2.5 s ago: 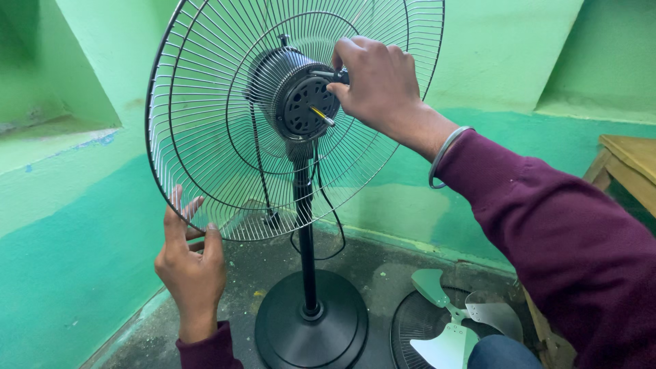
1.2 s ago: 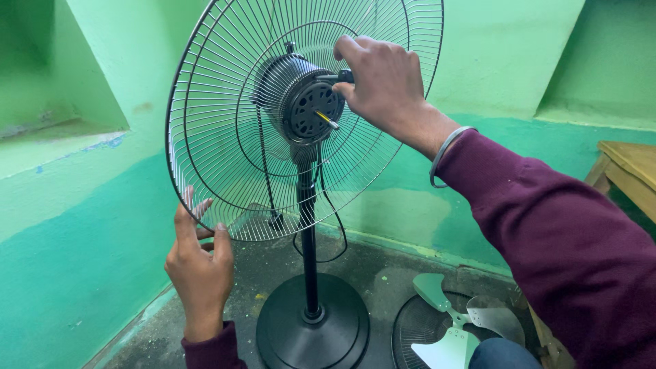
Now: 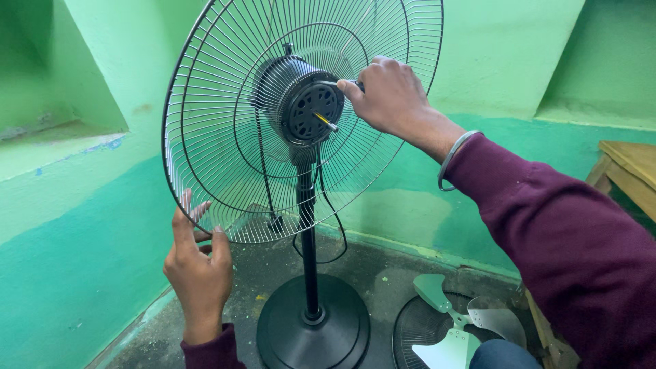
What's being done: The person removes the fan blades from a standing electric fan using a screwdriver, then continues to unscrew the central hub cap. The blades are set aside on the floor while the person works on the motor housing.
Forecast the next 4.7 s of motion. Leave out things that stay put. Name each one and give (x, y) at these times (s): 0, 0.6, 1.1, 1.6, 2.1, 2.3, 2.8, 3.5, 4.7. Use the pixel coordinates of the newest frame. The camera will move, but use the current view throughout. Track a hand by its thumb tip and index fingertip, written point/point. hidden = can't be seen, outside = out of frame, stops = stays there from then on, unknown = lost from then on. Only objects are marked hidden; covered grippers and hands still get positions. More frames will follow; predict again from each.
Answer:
black-handled screwdriver: (354, 85) (338, 86) (335, 86) (330, 83) (345, 88) stops
right hand: (338, 87)/(370, 96) (344, 81)/(371, 110) (339, 80)/(354, 101) (334, 82)/(342, 93) (338, 91)/(344, 76) (338, 95)/(343, 66) (336, 91)/(345, 75) (332, 90)/(339, 87) (338, 88)/(345, 86)

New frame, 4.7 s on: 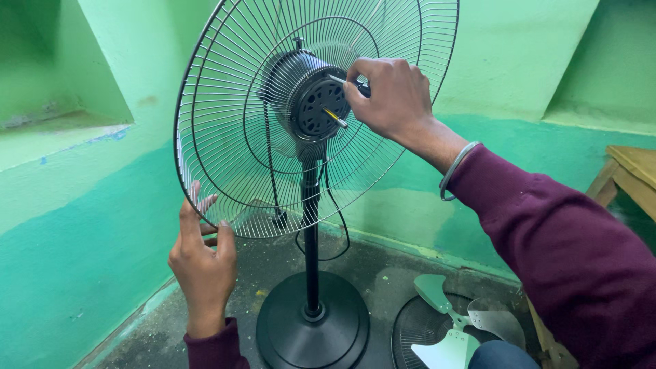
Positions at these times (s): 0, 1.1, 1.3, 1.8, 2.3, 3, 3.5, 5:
black-handled screwdriver: (359, 88) (352, 86) (354, 86) (355, 88) (355, 87) (361, 127) (374, 122) (356, 99)
right hand: (347, 86)/(354, 84) (343, 88)/(343, 94) (342, 89)/(344, 76) (348, 94)/(345, 70) (345, 94)/(346, 52) (360, 92)/(354, 128) (378, 105)/(359, 120) (345, 103)/(347, 94)

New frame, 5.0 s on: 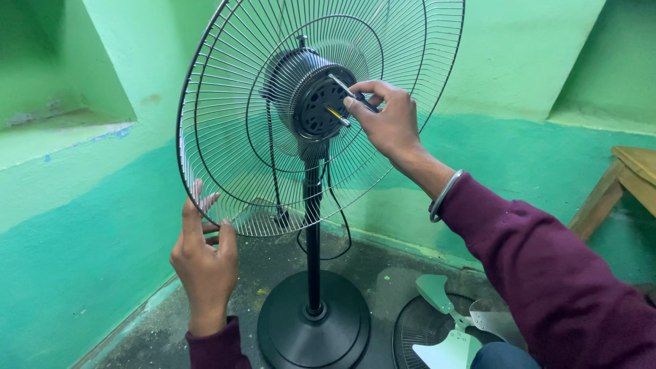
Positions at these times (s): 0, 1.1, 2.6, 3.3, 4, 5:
black-handled screwdriver: (360, 98) (355, 101) (358, 97) (356, 91) (357, 97) (360, 140)
right hand: (348, 102)/(351, 93) (355, 92)/(343, 95) (358, 88)/(352, 92) (352, 85)/(350, 90) (356, 81)/(348, 91) (352, 84)/(354, 65)

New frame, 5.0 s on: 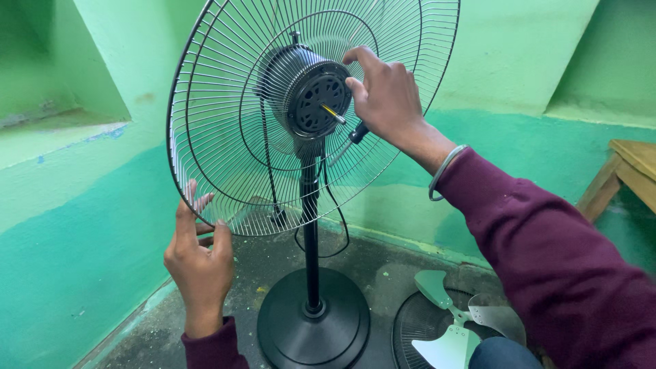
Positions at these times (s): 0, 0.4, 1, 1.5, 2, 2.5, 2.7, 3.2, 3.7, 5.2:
black-handled screwdriver: (356, 136) (374, 207) (342, 279) (347, 271) (382, 286) hidden hidden hidden hidden hidden
left hand: (220, 224)/(186, 180) (221, 221)/(172, 188) (337, 307)/(314, 274) (351, 273)/(361, 278) (334, 299)/(328, 278) (292, 309)/(284, 295) (254, 277)/(241, 256) (260, 251)/(214, 229) (188, 199)/(153, 177) (203, 197)/(161, 178)
right hand: (347, 80)/(348, 61) (378, 187)/(371, 196) (344, 263)/(336, 280) (353, 270)/(347, 268) (388, 291)/(385, 280) (357, 281)/(358, 281) (357, 219)/(356, 214) (320, 142)/(328, 140) (307, 141)/(314, 139) (310, 140)/(316, 138)

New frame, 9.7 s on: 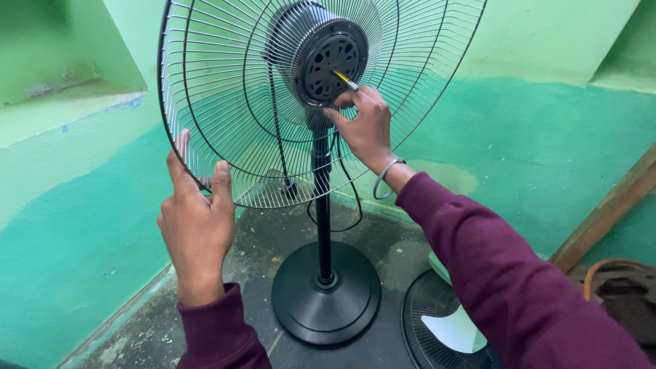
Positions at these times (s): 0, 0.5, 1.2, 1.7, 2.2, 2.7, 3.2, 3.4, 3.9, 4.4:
right hand: (328, 111)/(339, 106) (329, 108)/(338, 104) (329, 104)/(338, 106) (327, 103)/(338, 109) (331, 100)/(338, 108) (332, 99)/(342, 109) (333, 103)/(346, 108) (335, 98)/(337, 114) (328, 107)/(344, 106) (331, 100)/(337, 106)

